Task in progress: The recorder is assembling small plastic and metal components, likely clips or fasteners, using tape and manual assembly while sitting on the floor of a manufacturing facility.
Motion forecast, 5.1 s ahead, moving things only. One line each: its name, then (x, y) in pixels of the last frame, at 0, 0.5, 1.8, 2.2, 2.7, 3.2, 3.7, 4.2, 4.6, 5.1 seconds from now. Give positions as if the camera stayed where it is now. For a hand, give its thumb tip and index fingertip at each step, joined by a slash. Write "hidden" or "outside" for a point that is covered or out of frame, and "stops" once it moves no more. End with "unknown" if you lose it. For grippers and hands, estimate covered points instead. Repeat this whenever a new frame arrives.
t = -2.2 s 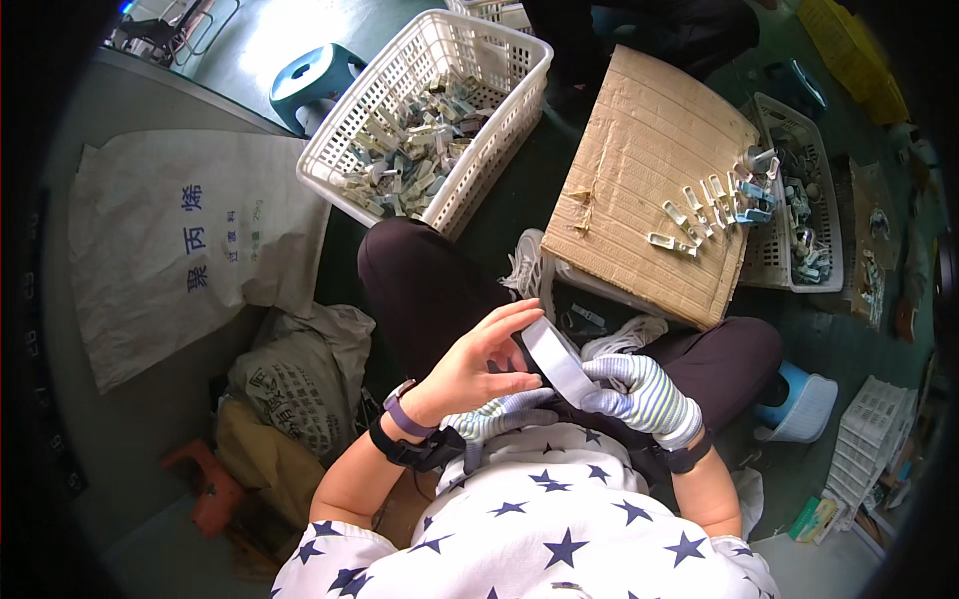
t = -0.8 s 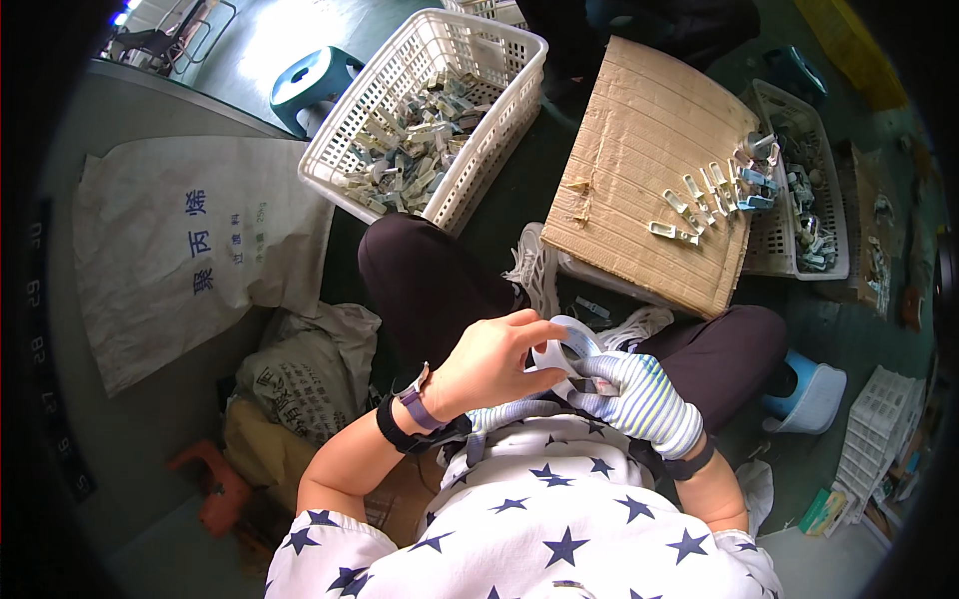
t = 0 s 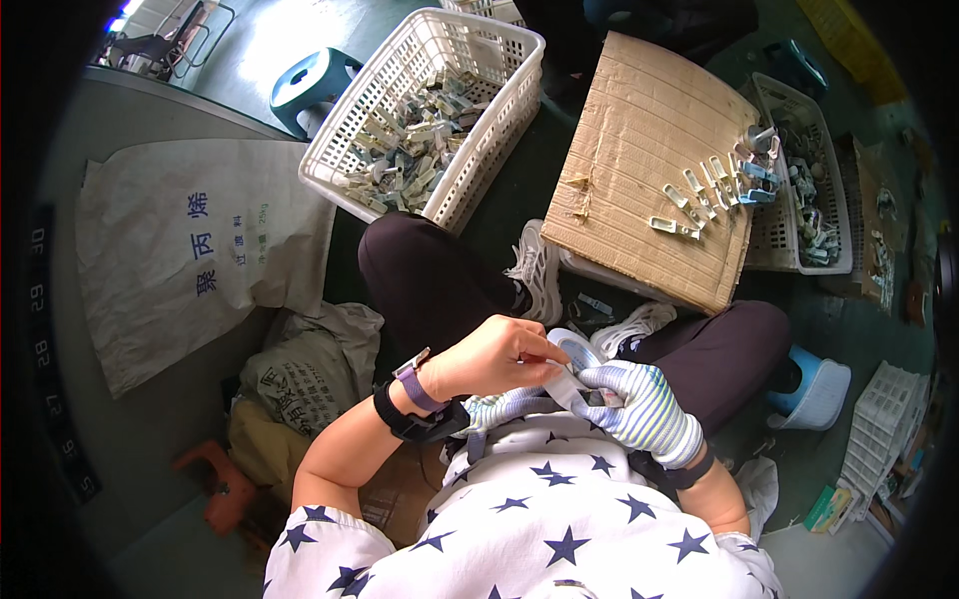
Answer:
roll of white tape: (574, 371) (569, 384) (556, 405) (558, 400) (564, 395) (573, 396) (573, 393) (576, 379) (594, 370) (612, 354)
left hand: (552, 372)/(570, 362) (552, 374)/(562, 368) (538, 389)/(544, 388) (539, 386)/(542, 382) (541, 371)/(560, 361) (540, 380)/(553, 369) (552, 364)/(536, 354) (561, 338)/(545, 349) (584, 320)/(561, 337) (602, 261)/(589, 271)
right hand: (583, 408)/(585, 377) (575, 414)/(578, 382) (571, 419)/(571, 404) (571, 411)/(568, 400) (579, 406)/(570, 400) (580, 403)/(570, 393) (584, 403)/(575, 391) (590, 393)/(581, 384) (607, 397)/(592, 370) (618, 396)/(614, 377)

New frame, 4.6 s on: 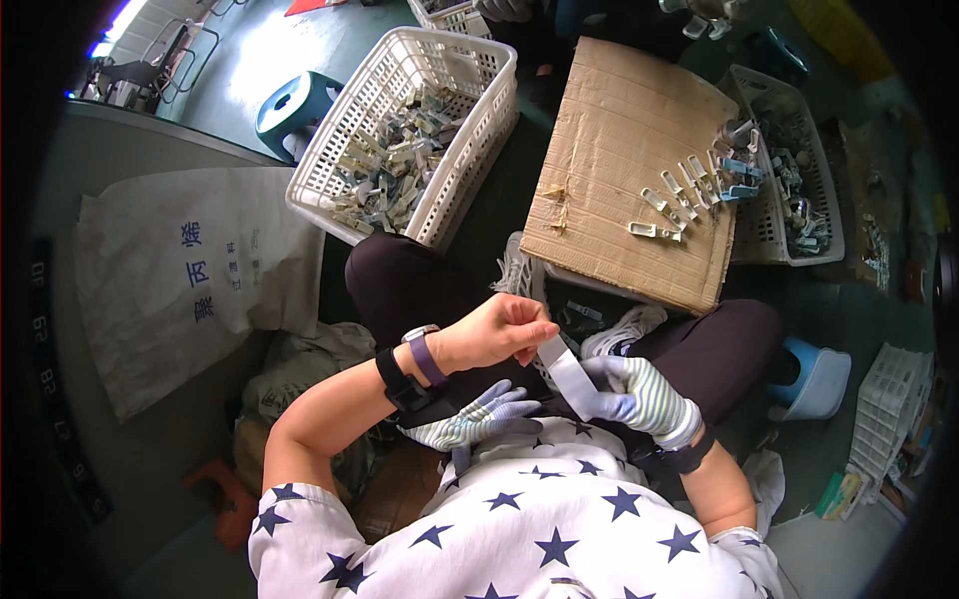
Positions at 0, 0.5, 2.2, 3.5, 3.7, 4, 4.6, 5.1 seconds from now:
roll of white tape: (572, 380) (591, 364) (586, 198) (555, 309) stops
left hand: (559, 332)/(538, 351) (574, 274)/(562, 284) (536, 195)/(540, 181) (565, 289)/(570, 278) (568, 287)/(573, 275) (565, 285)/(571, 274) (569, 292)/(577, 283) (570, 295)/(577, 288)
right hand: (586, 407)/(572, 380) (598, 405)/(596, 386) (580, 247)/(585, 229) (550, 339)/(546, 332) (552, 335)/(550, 329) (552, 330)/(551, 323) (553, 334)/(553, 331) (554, 337)/(553, 334)

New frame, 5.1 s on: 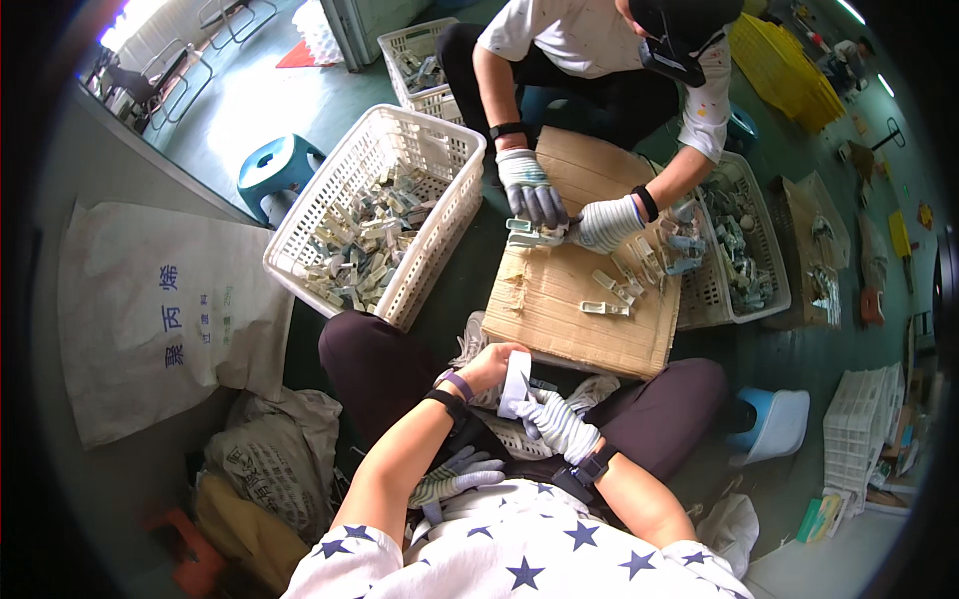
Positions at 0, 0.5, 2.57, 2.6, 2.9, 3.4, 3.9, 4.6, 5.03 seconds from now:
roll of white tape: (517, 385) (514, 372) (509, 392) (509, 392) (510, 387) (515, 387) (514, 392) (511, 401) (537, 389)
left hand: (528, 370)/(534, 363) (523, 354)/(529, 342) (523, 372)/(527, 363) (523, 372)/(528, 363) (525, 369)/(530, 364) (524, 367)/(529, 360) (509, 381)/(530, 365) (506, 389)/(530, 378) (528, 367)/(545, 354)
right hand: (515, 407)/(514, 405) (510, 398)/(507, 391) (506, 418)/(503, 414) (506, 418)/(503, 413) (511, 409)/(505, 410) (515, 416)/(510, 409) (553, 365)/(559, 362) (542, 361)/(544, 357) (546, 400)/(546, 386)

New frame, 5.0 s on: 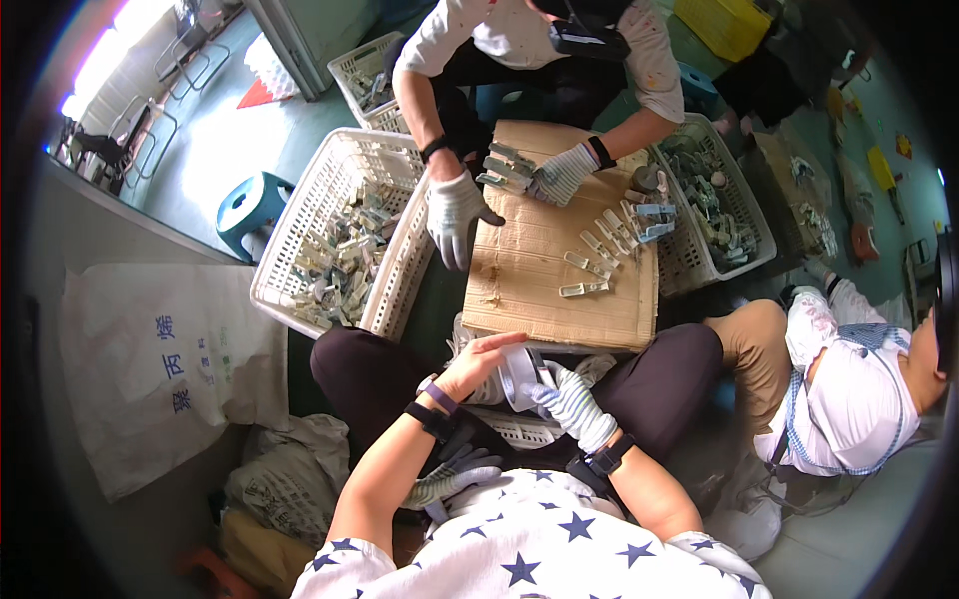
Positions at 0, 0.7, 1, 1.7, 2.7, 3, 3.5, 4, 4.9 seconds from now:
roll of white tape: (521, 377) (534, 372) (550, 377) (527, 350) (558, 321) (559, 285) (498, 365) (497, 369) (490, 372)
left hand: (509, 357)/(525, 343) (527, 336)/(541, 327) (552, 335)/(558, 286) (524, 201)/(491, 186) (530, 165)/(508, 152) (538, 202)/(534, 178) (485, 341)/(506, 293) (510, 346)/(515, 337) (507, 351)/(507, 347)
right hand: (530, 387)/(530, 374) (536, 396)/(529, 381) (549, 396)/(541, 370) (528, 410)/(530, 383) (554, 374)/(555, 348) (554, 327)/(553, 312) (495, 392)/(490, 373) (500, 392)/(497, 389) (595, 279)/(597, 280)

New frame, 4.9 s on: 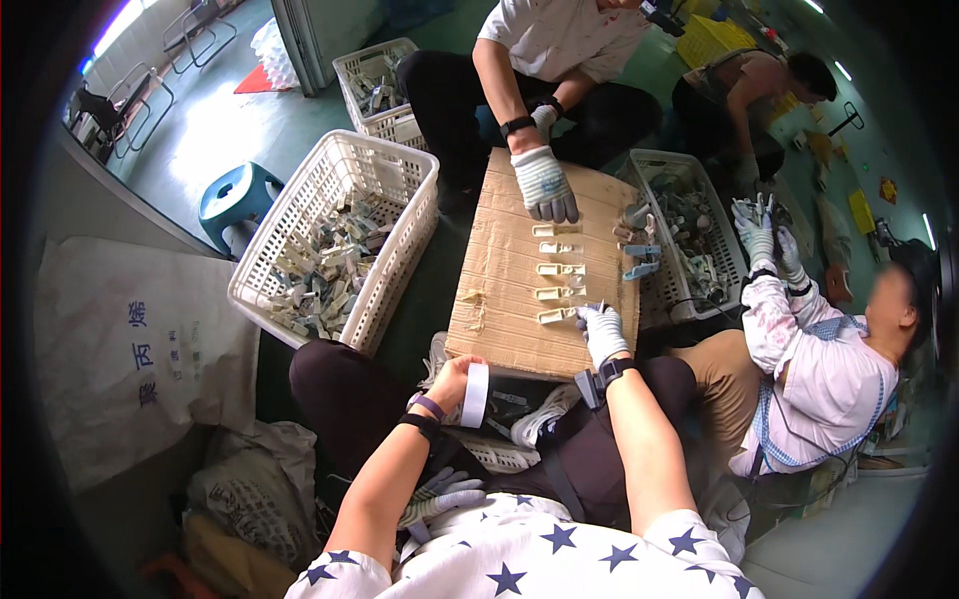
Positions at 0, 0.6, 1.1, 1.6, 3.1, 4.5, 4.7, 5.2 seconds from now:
roll of white tape: (472, 394) (477, 397) (475, 400) (476, 401) (469, 398) (427, 384) (430, 384) (438, 388)
cream plastic clip: (560, 314) (482, 249) stops
metal tape cutter: hidden hidden hidden hidden hidden (656, 512) (664, 514) (652, 492)
left hand: (491, 375)/(491, 371) (493, 378)/(495, 372) (492, 379)/(493, 377) (493, 379)/(493, 378) (484, 378)/(486, 376) (435, 350)/(449, 358) (446, 383)/(448, 367) (446, 356)/(452, 363)
right hand: (583, 310)/(585, 311) (510, 251)/(514, 252) (506, 252)/(507, 253) (504, 251)/(504, 253) (609, 329)/(602, 326) (631, 523)/(629, 527) (642, 521)/(641, 523) (634, 512)/(634, 511)

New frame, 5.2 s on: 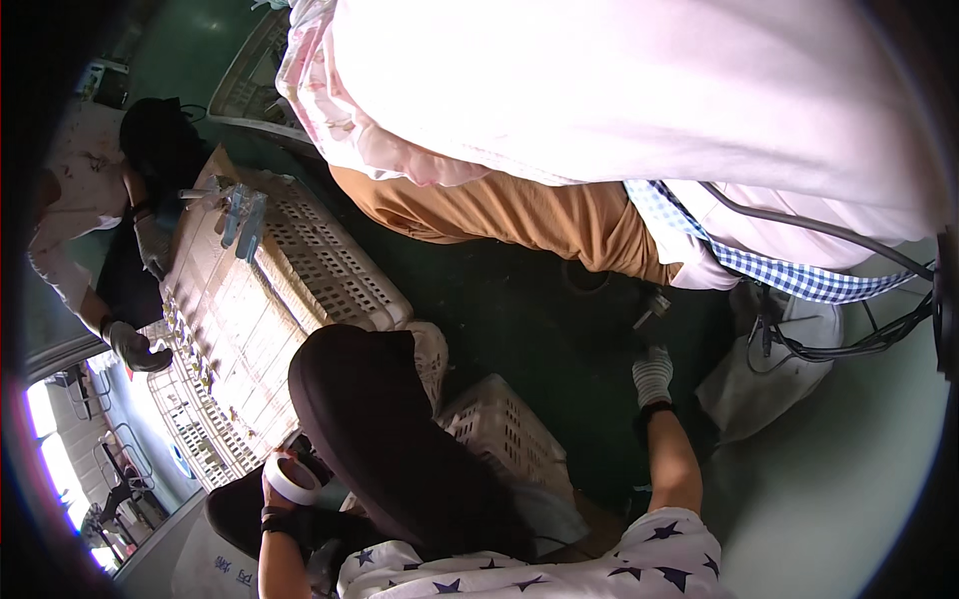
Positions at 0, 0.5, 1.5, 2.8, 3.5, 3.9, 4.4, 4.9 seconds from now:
roll of white tape: (295, 479) (298, 476) (318, 459) (318, 465) (321, 455) (320, 459) (320, 459) (317, 475)
metal tape cutter: (652, 311) (628, 312) (161, 355) (110, 425) stops
crumpled scrap of clear tape: hidden hidden (162, 376) (139, 415) (262, 292) (321, 243) (326, 271) (355, 231)
left hand: (277, 455)/(286, 454) (286, 456)/(288, 451) (308, 440)/(307, 435) (306, 445)/(302, 441) (305, 434)/(305, 428) (306, 437)/(307, 432) (305, 436)/(307, 432) (304, 454)/(304, 450)
right hand: (646, 355)/(650, 348) (637, 291)/(644, 295) (159, 377)/(153, 342) (155, 425)/(153, 421) (260, 276)/(249, 258) (331, 251)/(340, 242) (343, 300)/(338, 270) (361, 242)/(358, 220)

